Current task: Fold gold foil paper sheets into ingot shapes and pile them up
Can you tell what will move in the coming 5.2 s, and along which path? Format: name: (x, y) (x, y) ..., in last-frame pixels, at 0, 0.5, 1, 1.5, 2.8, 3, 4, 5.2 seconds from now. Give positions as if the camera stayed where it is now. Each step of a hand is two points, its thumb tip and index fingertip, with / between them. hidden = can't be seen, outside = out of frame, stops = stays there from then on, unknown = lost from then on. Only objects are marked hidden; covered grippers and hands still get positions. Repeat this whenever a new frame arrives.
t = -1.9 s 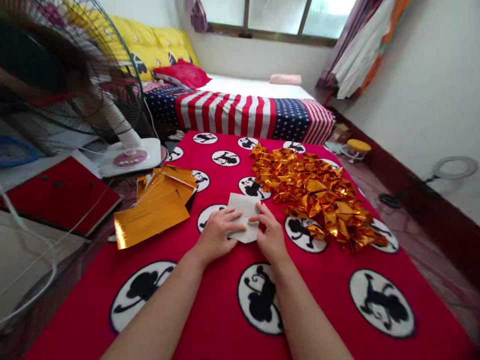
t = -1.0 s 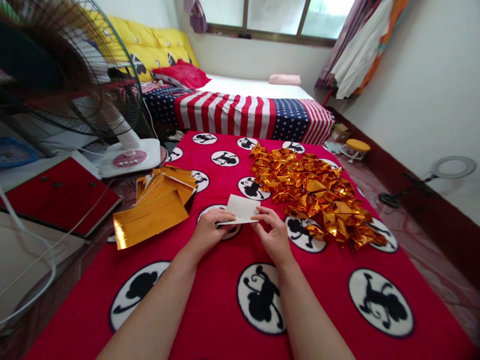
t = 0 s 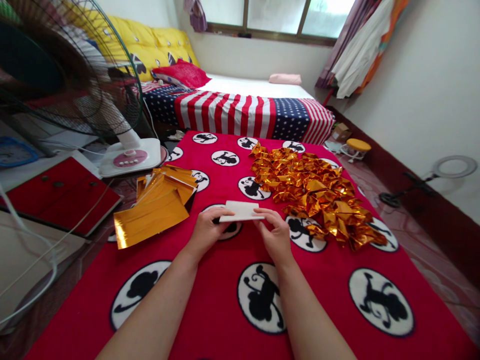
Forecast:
gold foil sheet with white back: (242, 212) (251, 208) (239, 216) (242, 212) stops
left hand: (235, 222)/(235, 215) (236, 219)/(235, 215) (222, 215)/(228, 208) (231, 228)/(237, 226) (226, 217)/(225, 221) (226, 217)/(224, 220) (228, 214)/(226, 215) (234, 216)/(225, 202)
right hand: (257, 219)/(254, 218) (266, 213)/(264, 212) (258, 223)/(251, 223) (251, 231)/(245, 231) (260, 222)/(258, 225) (259, 221)/(259, 225) (257, 217)/(257, 219) (253, 217)/(253, 223)

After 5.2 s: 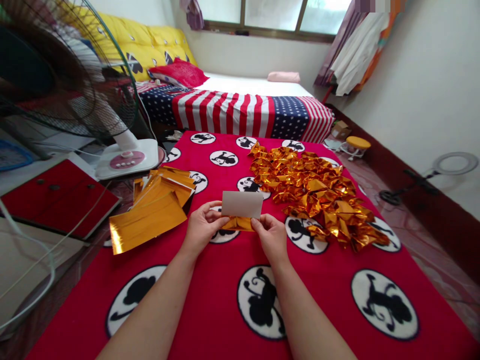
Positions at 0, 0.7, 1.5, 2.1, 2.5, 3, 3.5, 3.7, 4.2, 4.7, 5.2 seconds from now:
left hand: (232, 218)/(224, 204) (232, 218)/(223, 204) (230, 217)/(222, 204) (227, 221)/(223, 206) (227, 221)/(223, 206) (224, 223)/(222, 205) (229, 223)/(231, 224) (233, 226)/(231, 225) (238, 230)/(230, 225) (226, 231)/(230, 224) (232, 223)/(230, 225)
right hand: (253, 218)/(252, 224) (252, 221)/(254, 229) (253, 221)/(252, 227) (254, 222)/(251, 226) (253, 222)/(251, 225) (253, 223)/(255, 219) (245, 227)/(246, 228) (240, 227)/(246, 228) (253, 232)/(246, 227) (243, 230)/(247, 227) (246, 228)/(248, 228)

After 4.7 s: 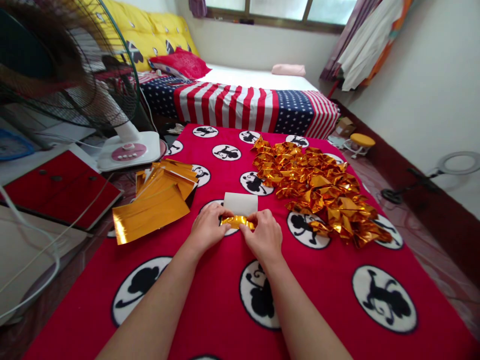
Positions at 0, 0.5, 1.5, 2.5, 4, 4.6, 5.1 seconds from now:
gold foil sheet with white back: (241, 210) (241, 208) (241, 207) (236, 206) (241, 212) (245, 216) (252, 214)
left hand: (228, 224)/(232, 218) (234, 217)/(232, 219) (231, 218)/(229, 219) (261, 233)/(258, 206) (226, 216)/(226, 198) (229, 212)/(229, 200) (231, 210)/(231, 203)
right hand: (246, 224)/(250, 222) (249, 222)/(250, 222) (215, 247)/(237, 215) (230, 248)/(236, 217) (235, 243)/(252, 217) (255, 214)/(268, 197) (262, 219)/(268, 206)

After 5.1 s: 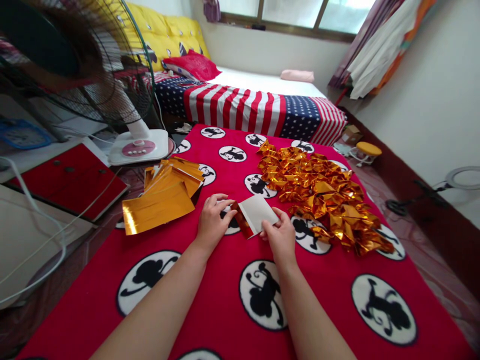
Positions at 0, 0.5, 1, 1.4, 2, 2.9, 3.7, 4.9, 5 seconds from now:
gold foil sheet with white back: (254, 215) (255, 214) (257, 212) (253, 212) (257, 209) (247, 228) (245, 226) (248, 223) (249, 221)
left hand: (234, 210)/(235, 203) (242, 219)/(246, 219) (235, 220)/(248, 218) (235, 219)/(247, 218) (237, 212)/(230, 189) (244, 221)/(246, 214) (244, 223)/(244, 214) (242, 216)/(240, 218) (241, 215)/(240, 218)
right hand: (264, 220)/(271, 209) (265, 219)/(273, 209) (269, 221)/(276, 207) (245, 233)/(256, 222) (271, 217)/(270, 220) (257, 224)/(259, 216) (256, 222)/(255, 215) (263, 217)/(268, 219) (263, 217)/(268, 219)

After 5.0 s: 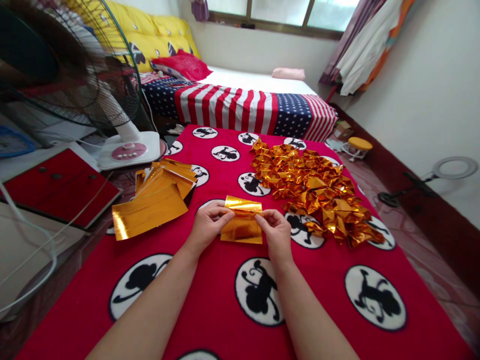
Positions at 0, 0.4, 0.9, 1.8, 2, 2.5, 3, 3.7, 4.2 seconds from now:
left hand: (235, 214)/(234, 217) (234, 214)/(231, 213) (234, 213)/(230, 209) (233, 213)/(230, 208) (233, 214)/(230, 209) (231, 212)/(231, 208) (229, 212)/(230, 209) (232, 214)/(231, 217) (234, 215)/(232, 215)

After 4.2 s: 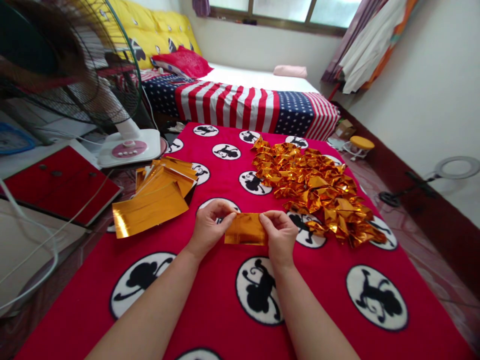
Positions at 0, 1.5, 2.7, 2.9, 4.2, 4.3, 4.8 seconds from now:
right hand: (262, 214)/(264, 217) (252, 218)/(256, 214) (255, 218)/(256, 219) (257, 221)/(254, 221) stops

